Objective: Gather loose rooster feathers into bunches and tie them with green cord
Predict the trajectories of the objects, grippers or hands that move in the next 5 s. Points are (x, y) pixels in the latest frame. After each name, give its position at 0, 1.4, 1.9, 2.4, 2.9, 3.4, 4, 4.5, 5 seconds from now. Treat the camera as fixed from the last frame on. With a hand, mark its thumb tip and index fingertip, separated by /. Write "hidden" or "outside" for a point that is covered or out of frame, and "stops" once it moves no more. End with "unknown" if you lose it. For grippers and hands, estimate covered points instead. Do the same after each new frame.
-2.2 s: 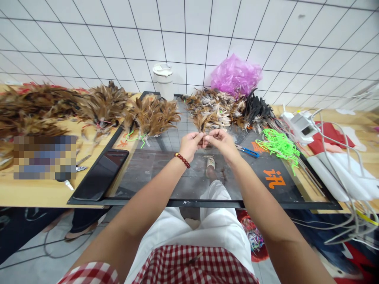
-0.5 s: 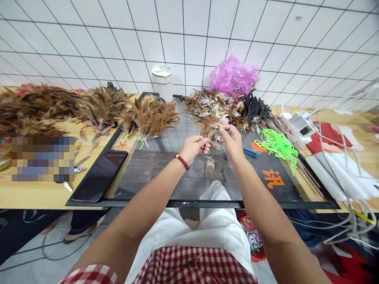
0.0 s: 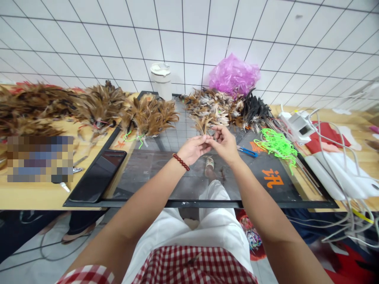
small brown feather bunch: (204, 127) (205, 125) (177, 119) (179, 119) (178, 120) stops
tan feather tuft: hidden (215, 141) (204, 141) (207, 139) (204, 138) stops
left hand: (209, 136)/(210, 137) (210, 135)/(209, 140) (186, 125)/(187, 129) stops
right hand: (207, 140)/(212, 129) (213, 135)/(213, 137) (206, 150)/(207, 150) (212, 132)/(213, 137) (208, 138)/(212, 132) (207, 141)/(211, 135) (207, 139)/(210, 133) (206, 138)/(209, 133) (206, 144)/(206, 135)

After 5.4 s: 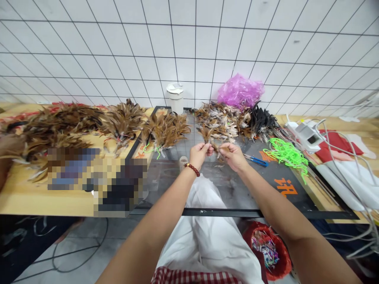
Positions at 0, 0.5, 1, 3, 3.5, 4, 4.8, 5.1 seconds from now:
small brown feather bunch: (206, 136) (214, 141) (215, 143) (226, 138) (225, 141) (215, 143) (215, 148) (214, 149)
left hand: (212, 142)/(212, 146) (217, 149)/(216, 153) (214, 152)/(215, 158) unknown
right hand: (220, 150)/(222, 148) (216, 148)/(218, 146) (211, 153)/(210, 153) (221, 144)/(215, 146) (219, 146)/(212, 145) (218, 143)/(217, 139) (216, 148)/(216, 154) (214, 148)/(215, 155)

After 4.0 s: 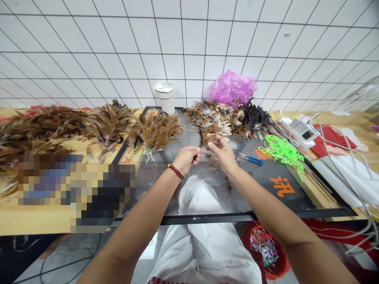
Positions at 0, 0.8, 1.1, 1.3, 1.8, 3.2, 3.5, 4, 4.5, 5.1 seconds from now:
small brown feather bunch: (207, 144) (207, 148) (206, 149) (207, 150) (198, 156) (197, 154) (195, 155) (194, 156) (202, 159) (202, 158)
light brown feather: hidden hidden hidden hidden hidden (214, 156) (211, 147) (211, 149) (207, 147) (208, 147)
left hand: (203, 149)/(203, 153) (208, 148)/(208, 147) (208, 148)/(208, 153) (209, 148)/(211, 148) (200, 141)/(201, 145) (202, 146)/(204, 150) (200, 144)/(202, 148) (198, 142)/(200, 145) (210, 152)/(211, 157) (210, 152)/(210, 159)
right hand: (209, 143)/(209, 138) (208, 149)/(208, 155) (205, 148)/(207, 156) (206, 149)/(208, 157) (202, 158)/(204, 156) (221, 162)/(220, 158) (222, 153)/(220, 154) (223, 145)/(218, 147) (213, 152)/(210, 152) (213, 152)/(209, 149)

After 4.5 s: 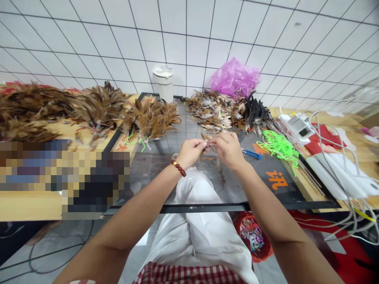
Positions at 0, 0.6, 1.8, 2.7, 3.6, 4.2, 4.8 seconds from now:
small brown feather bunch: (200, 150) (201, 149) (191, 147) (192, 147) (202, 152) stops
left hand: (209, 143)/(210, 148) (209, 143)/(209, 150) (193, 132)/(194, 136) (195, 133)/(195, 137) (210, 142)/(208, 147) stops
right hand: (212, 143)/(209, 144) (212, 143)/(209, 140) (266, 180)/(266, 183) (231, 148)/(229, 150) (211, 144)/(207, 131) (210, 143)/(205, 137) (210, 142)/(207, 143)

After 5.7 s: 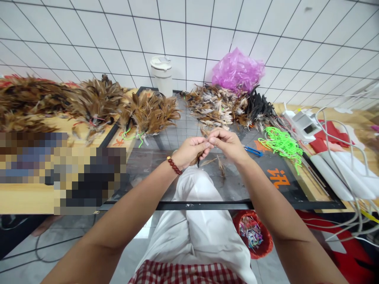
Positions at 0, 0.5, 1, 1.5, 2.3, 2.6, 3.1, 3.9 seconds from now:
thin tan feather: (208, 162) (208, 162) (206, 157) (206, 135) hidden hidden hidden hidden
left hand: (215, 143)/(212, 148) (207, 138)/(207, 143) (208, 140)/(208, 145) (207, 139)/(207, 145) (209, 142)/(210, 148) (206, 135)/(206, 140) (209, 138)/(208, 145) (213, 142)/(210, 148)
right hand: (210, 139)/(209, 142) (215, 148)/(214, 149) (214, 153)/(215, 155) (212, 144)/(211, 147) (211, 142)/(209, 145) (210, 139)/(208, 140) stops

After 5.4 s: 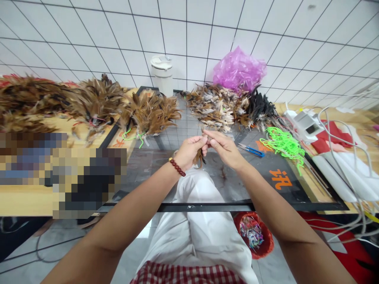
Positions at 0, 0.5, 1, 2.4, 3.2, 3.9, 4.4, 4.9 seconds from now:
small brown feather bunch: (200, 154) (201, 153) (199, 154) (192, 146) (197, 141) (195, 140) (195, 143) (198, 144)
left hand: (211, 137)/(208, 145) (211, 139)/(208, 148) (210, 141)/(206, 150) (197, 130)/(198, 136) (205, 133)/(202, 141) (204, 130)/(202, 137) (208, 133)/(206, 138) (210, 133)/(208, 139)
right hand: (212, 142)/(202, 133) (212, 143)/(203, 132) (210, 147)/(201, 135) (216, 146)/(214, 147) (206, 134)/(206, 134) (209, 133)/(201, 126) (207, 131)/(200, 125) (207, 131)/(207, 136)

